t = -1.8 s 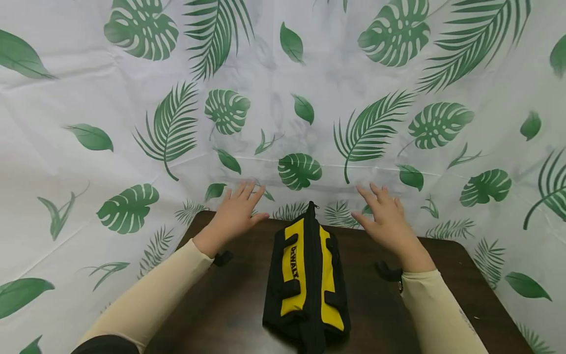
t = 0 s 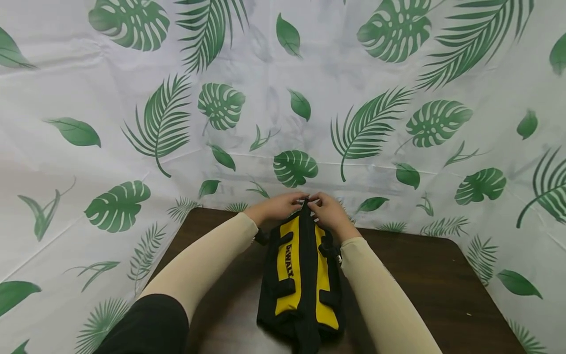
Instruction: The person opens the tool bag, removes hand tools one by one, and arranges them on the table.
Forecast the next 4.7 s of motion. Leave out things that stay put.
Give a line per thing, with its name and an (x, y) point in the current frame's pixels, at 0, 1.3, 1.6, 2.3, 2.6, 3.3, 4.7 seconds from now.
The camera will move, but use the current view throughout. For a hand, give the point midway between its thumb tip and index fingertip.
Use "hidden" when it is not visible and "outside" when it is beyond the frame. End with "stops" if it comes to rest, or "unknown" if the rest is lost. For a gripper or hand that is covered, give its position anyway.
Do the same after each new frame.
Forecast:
left hand: (308, 200) (306, 205) (308, 206) (308, 206) (307, 205) (310, 207) (287, 245)
right hand: (311, 202) (311, 225) (313, 244) (316, 302) (313, 353) (311, 332) (330, 262)

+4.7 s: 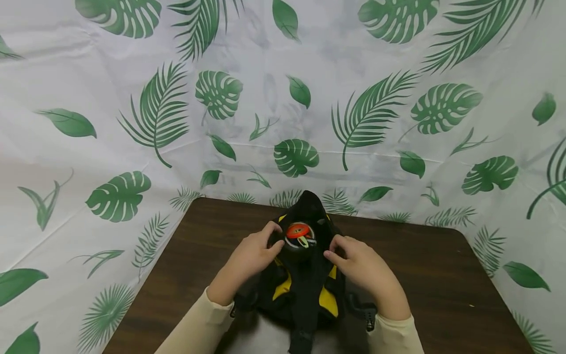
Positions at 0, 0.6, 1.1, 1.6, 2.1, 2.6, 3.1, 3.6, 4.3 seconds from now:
left hand: (286, 237) (262, 222) (255, 217) (261, 219) (276, 222) (278, 223) (278, 227) stops
right hand: (329, 254) (357, 239) (364, 241) (359, 240) (350, 231) (320, 227) (307, 217) (306, 223) (304, 229)

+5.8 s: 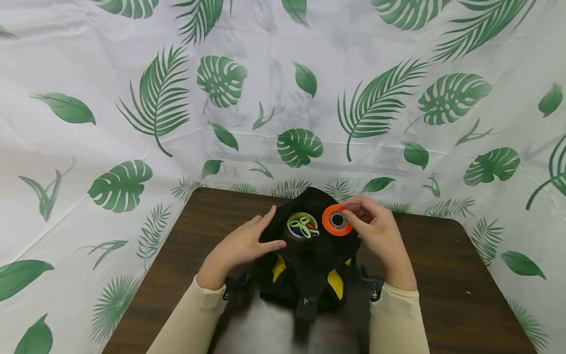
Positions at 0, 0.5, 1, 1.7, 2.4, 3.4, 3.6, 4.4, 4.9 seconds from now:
orange tape roll: (337, 220) (376, 222) (380, 231) stops
right hand: (344, 210) (388, 213) (392, 223) (391, 230) (392, 229) (408, 226) (406, 224) (379, 208) (333, 225)

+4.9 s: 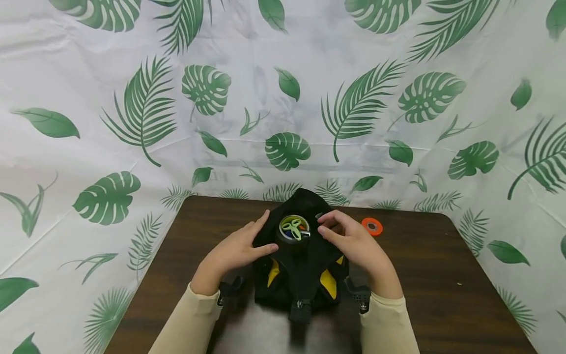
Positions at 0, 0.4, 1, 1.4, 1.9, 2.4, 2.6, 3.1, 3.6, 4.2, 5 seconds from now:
light green scissors: (294, 229) (294, 229) (292, 228) (293, 228) (295, 224) (312, 224) (320, 213) (345, 225) (373, 220) (402, 237) (407, 233)
right hand: (322, 225) (303, 229) (294, 236) (292, 237) (309, 224) (332, 211) (341, 210) (374, 216) (404, 229) (424, 237) (414, 246)

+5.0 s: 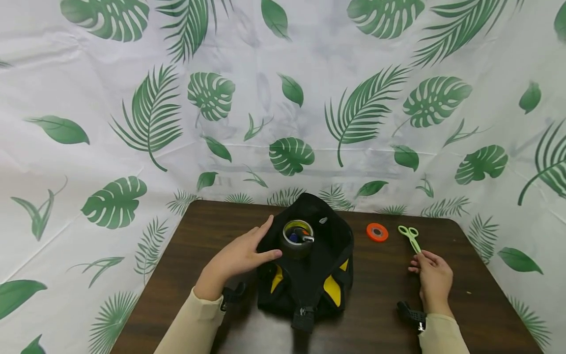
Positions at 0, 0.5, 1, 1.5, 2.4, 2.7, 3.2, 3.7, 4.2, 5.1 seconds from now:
black and orange utility knife: (304, 236) (304, 236) (304, 236) (304, 236) (304, 236) (304, 236) (304, 236) (304, 236) (303, 236) (306, 223)
right hand: (421, 251) (418, 252) (418, 247) (420, 244) (369, 230) (343, 222) (306, 214) (307, 227) (304, 233) (316, 218)

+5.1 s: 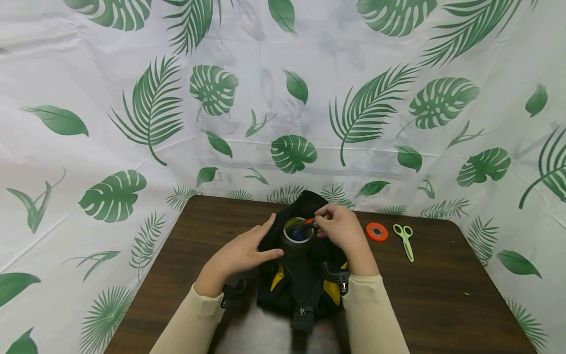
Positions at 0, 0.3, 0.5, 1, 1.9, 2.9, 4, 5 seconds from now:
black and orange utility knife: (308, 223) (311, 222) (319, 221) (349, 214) (423, 234) (440, 245) (435, 243) (432, 244)
right hand: (318, 217) (323, 213) (334, 206) (378, 204) (458, 235) (455, 257) (448, 258) (453, 256)

